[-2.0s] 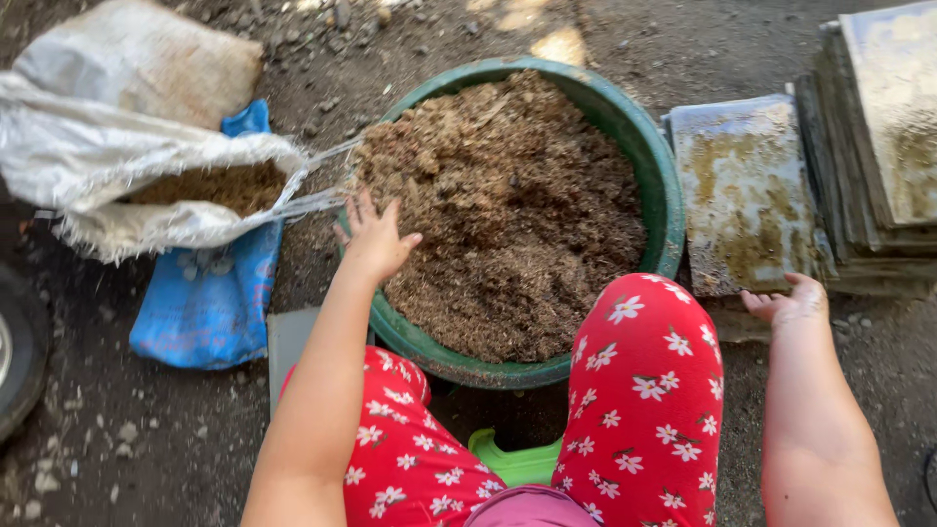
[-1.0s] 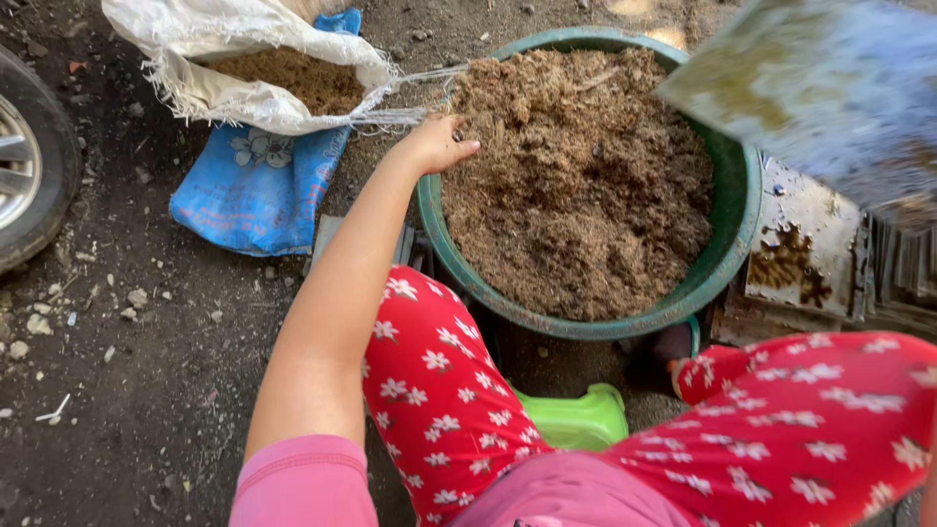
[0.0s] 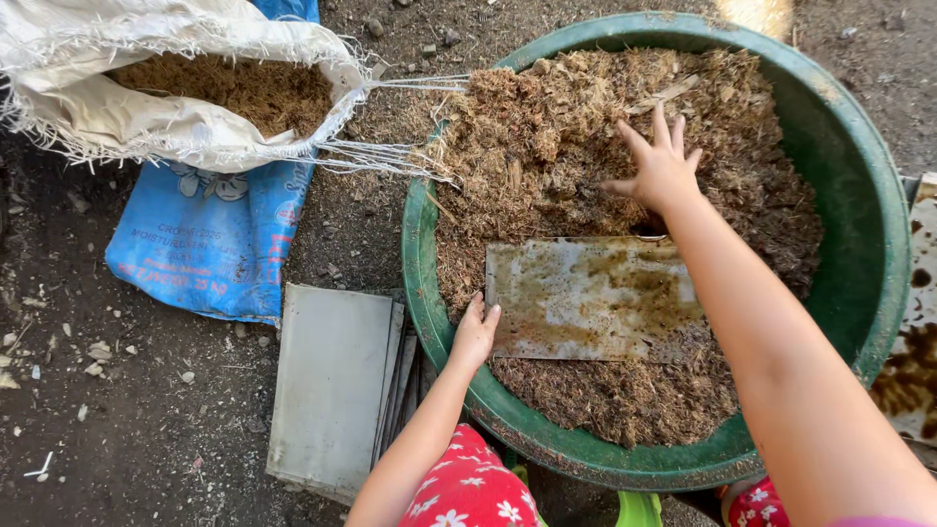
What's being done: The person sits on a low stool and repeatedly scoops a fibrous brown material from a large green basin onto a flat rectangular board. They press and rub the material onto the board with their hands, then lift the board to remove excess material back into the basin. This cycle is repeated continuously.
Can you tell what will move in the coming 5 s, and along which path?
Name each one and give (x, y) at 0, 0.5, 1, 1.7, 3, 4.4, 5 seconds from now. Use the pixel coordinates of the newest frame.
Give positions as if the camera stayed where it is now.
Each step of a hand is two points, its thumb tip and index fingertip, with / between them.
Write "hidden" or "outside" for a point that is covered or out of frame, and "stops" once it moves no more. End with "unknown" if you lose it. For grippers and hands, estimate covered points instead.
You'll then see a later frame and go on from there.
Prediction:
flat rectangular metal sheet: (593, 299) (585, 312) (587, 305) (575, 273) (574, 308) (573, 347) (578, 318)
handful of brown fibrous material: hidden (629, 156) (639, 224) (656, 299) hidden hidden hidden
left hand: (500, 301)/(482, 287) (491, 310)/(489, 308) (505, 292)/(493, 285) (542, 279)/(513, 252) (524, 288)/(503, 271) (562, 338)/(549, 299) (541, 297)/(528, 265)
right hand: (602, 197)/(620, 127) (602, 216)/(601, 164) (616, 240)/(642, 192) (638, 326)/(664, 283) (613, 415)/(636, 346) (606, 259)/(619, 228) (621, 322)/(630, 300)

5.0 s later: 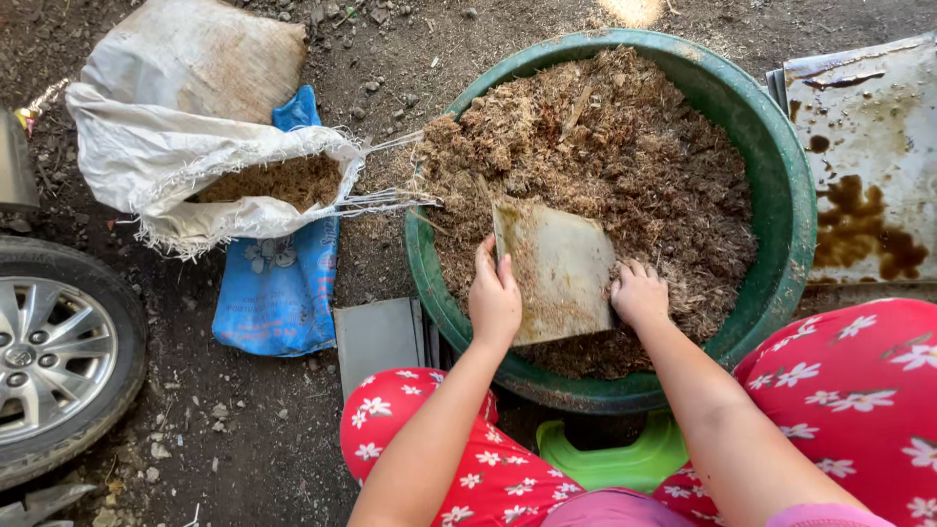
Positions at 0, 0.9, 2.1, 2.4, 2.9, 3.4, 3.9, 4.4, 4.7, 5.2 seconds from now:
flat rectangular metal sheet: (553, 272) (556, 255) (577, 255) (567, 260) (555, 240) (561, 228) (560, 234) (553, 243) (542, 261) (514, 238)
handful of brown fibrous material: hidden (644, 290) (532, 194) (549, 140) (554, 226) (538, 244) (523, 273) (533, 267) (620, 274) hidden
left hand: (506, 257)/(492, 238) (498, 234)/(490, 224) (516, 218)/(510, 194) (540, 217)/(525, 191) (509, 217)/(502, 190) (497, 200)/(510, 186) (497, 196)/(505, 185) (491, 217)/(480, 196) (496, 238)/(479, 231) (446, 226)/(442, 216)
right hand: (613, 277)/(618, 257) (638, 313)/(640, 267) (529, 212)/(530, 196) (552, 160)/(554, 150) (550, 234)/(552, 228) (542, 266)/(544, 259) (530, 298)/(537, 290) (526, 293)/(520, 276) (605, 281)/(607, 269) (603, 321)/(619, 271)

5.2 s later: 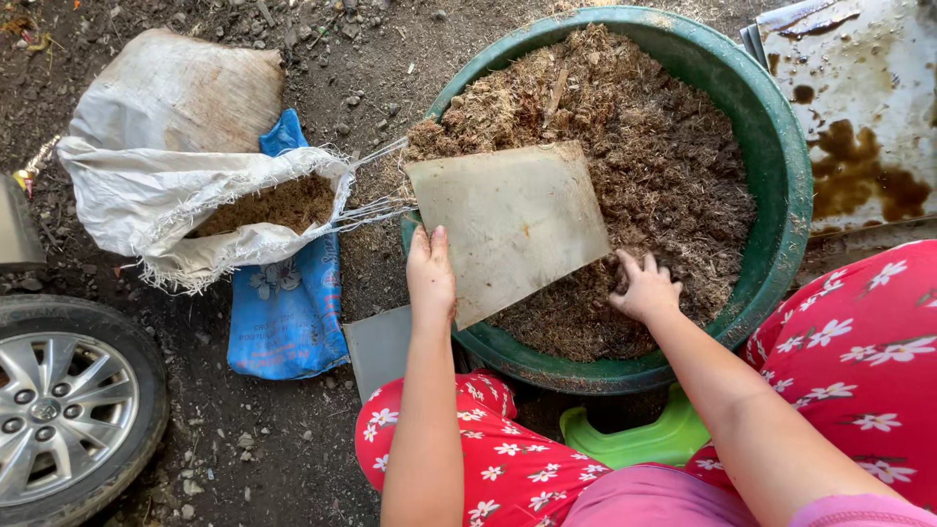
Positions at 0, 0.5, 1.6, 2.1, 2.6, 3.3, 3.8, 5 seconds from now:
flat rectangular metal sheet: (509, 230) (551, 227) (542, 285) (523, 263) (466, 246) (493, 234) (489, 249) (538, 241)
handful of brown fibrous material: hidden hidden (618, 249) hidden hidden hidden hidden (632, 228)
left hand: (440, 227)/(435, 218) (461, 230)/(464, 225) (480, 297)/(473, 292) (462, 266)/(459, 261) (399, 278)/(392, 271) (414, 265)/(406, 260) (414, 260)/(411, 247) (484, 233)/(465, 222)
right hand: (610, 302)/(620, 250) (639, 277)/(669, 237) (612, 259)/(623, 233) (664, 152)/(673, 140) (673, 147)/(708, 126) (613, 199)/(629, 204) (621, 210)/(637, 195) (625, 248)/(638, 216)

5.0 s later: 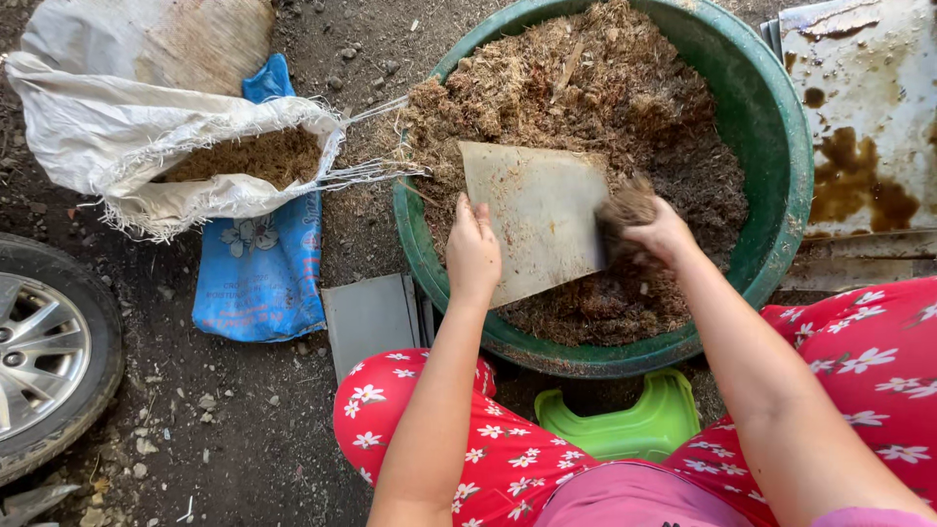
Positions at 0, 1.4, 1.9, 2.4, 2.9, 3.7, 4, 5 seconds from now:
flat rectangular metal sheet: (536, 220) (526, 216) (555, 198) (533, 197) (531, 206) (533, 223) (549, 216) (542, 186)
handful of brown fibrous material: (627, 217) (550, 181) (503, 171) (570, 213) (591, 215) (578, 151) (614, 199) (559, 233)
left hand: (481, 205)/(462, 192) (484, 200)/(465, 171) (471, 165)/(474, 144) (445, 160)/(445, 139) (470, 164)/(454, 149) (500, 214)/(474, 179) (509, 199)/(484, 175) (488, 144)/(478, 140)
right hand: (618, 236)/(634, 206) (543, 178)/(548, 161) (493, 169)/(497, 150) (561, 205)/(562, 199) (581, 212)/(584, 199) (570, 137)/(580, 141) (606, 193)/(618, 181) (556, 232)/(557, 222)

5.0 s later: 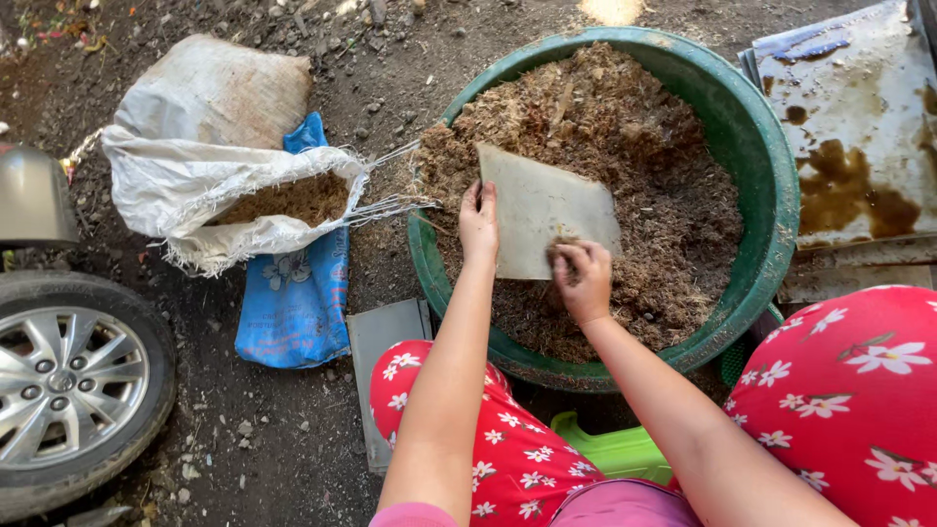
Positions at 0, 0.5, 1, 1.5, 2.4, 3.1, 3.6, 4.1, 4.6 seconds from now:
flat rectangular metal sheet: (545, 214) (590, 198) (572, 219) (533, 242) (590, 303) (553, 276) (557, 255) (551, 238) (557, 225)
handful of brown fibrous material: (562, 256) (586, 270) (608, 284) (627, 295) (545, 265) (557, 240) (618, 220) (547, 169) (543, 201)
left hand: (491, 179)/(485, 176) (517, 192)/(515, 178) (513, 214)/(524, 207) (462, 216)/(442, 199) (511, 260)/(507, 245) (522, 260)/(499, 240) (521, 252)/(501, 230) (516, 212)/(486, 203) (527, 199)/(497, 187)
right hand: (559, 256)/(560, 247) (611, 247)/(649, 236) (609, 308)/(630, 269) (626, 314)/(634, 276) (530, 261)/(540, 252) (548, 236)/(558, 223) (613, 195)/(626, 195) (533, 169)/(559, 152) (534, 219)/(540, 192)

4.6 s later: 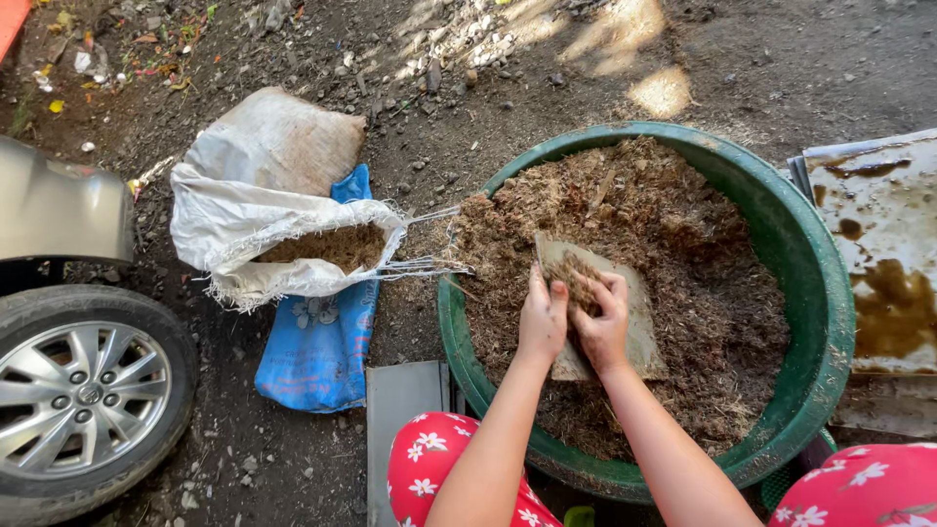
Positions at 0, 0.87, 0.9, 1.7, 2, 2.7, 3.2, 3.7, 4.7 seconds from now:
flat rectangular metal sheet: (593, 310) (593, 307) (595, 307) (584, 315) (559, 342) (528, 346) (536, 338) (554, 332) (562, 317)
handful of brown fibrous material: (580, 283) (569, 314) (571, 319) (562, 328) (628, 315) (668, 285) (685, 340) (541, 312) (580, 282)
left hand: (565, 283)/(535, 262) (535, 277)/(525, 265) (530, 275)/(526, 264) (525, 298)/(506, 287) (502, 335)/(484, 324) (446, 349)/(432, 342) (465, 323)/(447, 318) (496, 316)/(480, 307) (522, 300)/(510, 284)
right hand: (569, 300)/(578, 274) (562, 335)/(563, 313) (564, 343)/(565, 321) (552, 339)/(551, 312) (623, 312)/(626, 297) (674, 289)/(683, 264) (670, 351)/(693, 325) (527, 325)/(541, 295) (581, 260)/(579, 249)

